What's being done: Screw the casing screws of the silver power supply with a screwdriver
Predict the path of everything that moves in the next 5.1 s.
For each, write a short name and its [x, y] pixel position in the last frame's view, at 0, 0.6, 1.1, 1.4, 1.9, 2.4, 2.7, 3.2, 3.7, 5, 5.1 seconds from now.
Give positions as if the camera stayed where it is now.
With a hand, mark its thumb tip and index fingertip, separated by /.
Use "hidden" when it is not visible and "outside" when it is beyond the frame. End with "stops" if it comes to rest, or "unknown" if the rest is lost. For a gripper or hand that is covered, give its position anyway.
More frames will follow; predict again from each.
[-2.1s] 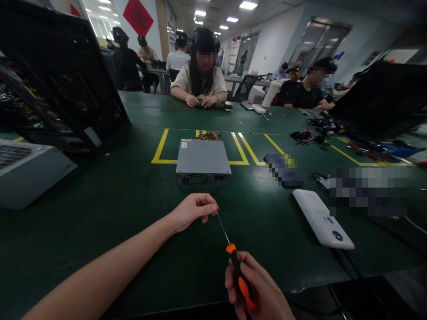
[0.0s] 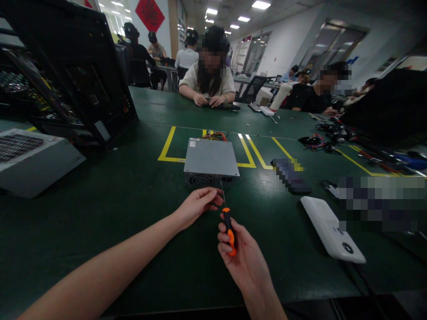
orange and black screwdriver: [228, 220] [227, 220] [238, 213] [232, 214] [233, 215] stops
left hand: [218, 191]/[224, 193] [219, 192]/[224, 194] [218, 196]/[221, 196] [208, 190]/[215, 180] [205, 186]/[213, 173] [205, 187]/[213, 173] [205, 188]/[213, 173] [206, 189]/[213, 173] [206, 189]/[214, 173] [205, 189]/[216, 183] [205, 189]/[216, 183]
right hand: [230, 220]/[225, 216] [232, 219]/[228, 212] [235, 224]/[239, 215] [229, 232]/[227, 231] [229, 238]/[231, 233] [227, 241]/[230, 235] [228, 241]/[231, 232] [229, 242]/[231, 229] [228, 242]/[231, 233] [228, 237]/[232, 227] [230, 238]/[235, 229]

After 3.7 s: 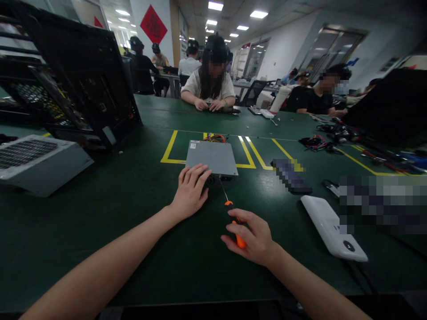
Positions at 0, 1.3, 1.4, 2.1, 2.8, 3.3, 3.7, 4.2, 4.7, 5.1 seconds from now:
orange and black screwdriver: [232, 212] [233, 211] [233, 212] [235, 212] [236, 207] [240, 204] [241, 203] [242, 203] [243, 201] [254, 203]
left hand: [205, 187]/[213, 172] [205, 188]/[215, 182] [205, 188]/[215, 182] [206, 189]/[216, 181] stops
right hand: [226, 237]/[229, 228] [227, 232]/[230, 222] [229, 233]/[232, 224] [232, 232]/[234, 221] [237, 224]/[234, 222] [242, 219]/[237, 219] [242, 218]/[237, 219] [245, 215]/[243, 214] [246, 216]/[242, 214] [257, 215]/[262, 214]

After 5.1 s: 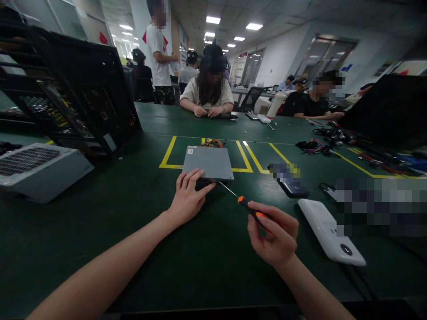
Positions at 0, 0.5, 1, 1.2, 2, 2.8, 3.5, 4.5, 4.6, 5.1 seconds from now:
orange and black screwdriver: [248, 206] [259, 212] [250, 218] [245, 216] [242, 213] [246, 215] [241, 223] [243, 222] [243, 222] [244, 218]
left hand: [202, 193]/[215, 184] [210, 207]/[214, 203] [209, 203]/[211, 204] [210, 202]/[213, 202] [213, 208]/[221, 204] [219, 216]/[226, 204] [219, 219]/[227, 209] [218, 216]/[227, 205] [218, 215]/[227, 206] [214, 210]/[223, 202]
right hand: [250, 218]/[254, 217] [262, 208]/[282, 198] [248, 216]/[262, 203] [248, 217]/[258, 203] [240, 218]/[258, 200] [246, 220]/[276, 209] [241, 229]/[266, 224] [243, 227]/[274, 227] [243, 228]/[273, 228] [248, 224]/[274, 218]

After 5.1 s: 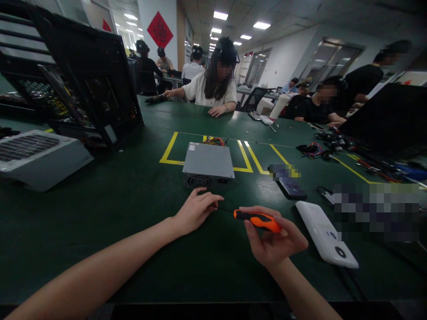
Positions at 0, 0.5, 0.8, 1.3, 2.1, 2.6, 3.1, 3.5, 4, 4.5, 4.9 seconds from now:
orange and black screwdriver: [244, 216] [244, 231] [234, 237] [243, 234] [235, 243] [232, 249] [236, 236] [236, 221] [236, 219] [240, 217] [248, 211]
small silver screw: hidden hidden hidden hidden [215, 197] [214, 203] [226, 194] [229, 185] [230, 182] stops
left hand: [214, 207]/[223, 199] [212, 209]/[225, 204] [212, 208]/[227, 203] [209, 200]/[213, 199] [214, 198]/[214, 195] [216, 203]/[219, 193] [214, 198]/[218, 189] [214, 196]/[218, 191] [214, 196]/[218, 190] [214, 195]/[218, 190] [215, 198]/[219, 192]
right hand: [247, 222]/[275, 217] [246, 240]/[245, 230] [233, 238]/[227, 232] [246, 233]/[238, 227] [241, 248]/[234, 238] [235, 249]/[228, 240] [238, 234]/[234, 227] [238, 217]/[235, 214] [238, 215]/[235, 211] [241, 218]/[243, 211] [247, 217]/[247, 213]

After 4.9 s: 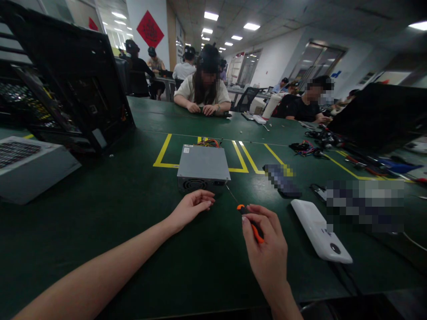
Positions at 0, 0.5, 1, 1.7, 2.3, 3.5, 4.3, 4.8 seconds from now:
orange and black screwdriver: [246, 215] [241, 210] [249, 207] [243, 211] stops
left hand: [211, 203]/[215, 195] [209, 203]/[216, 197] [203, 197]/[212, 180] [202, 199]/[212, 190] [203, 199]/[212, 189] [202, 199]/[213, 189] [205, 198]/[224, 187] [206, 197]/[225, 186]
right hand: [245, 221]/[244, 216] [239, 227]/[234, 231] [250, 225]/[246, 225] [242, 227]/[238, 230] stops

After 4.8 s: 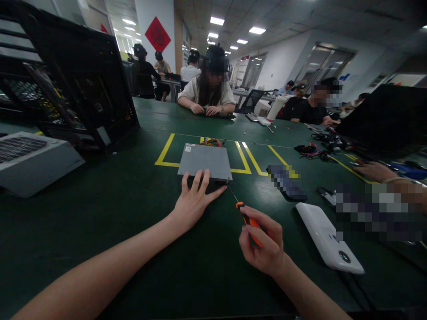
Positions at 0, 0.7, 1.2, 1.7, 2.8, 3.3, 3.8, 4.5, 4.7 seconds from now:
orange and black screwdriver: [244, 212] [244, 213] [244, 213] [244, 214] [242, 218] [241, 218] [243, 219] [255, 227] [256, 225]
right hand: [245, 229]/[241, 230] [245, 227]/[249, 225] [245, 226]/[248, 225] [243, 233]/[246, 226] [238, 238]/[238, 232] [237, 239]/[235, 230] [240, 234]/[241, 228] [258, 244]/[253, 232] [257, 242]/[254, 230]

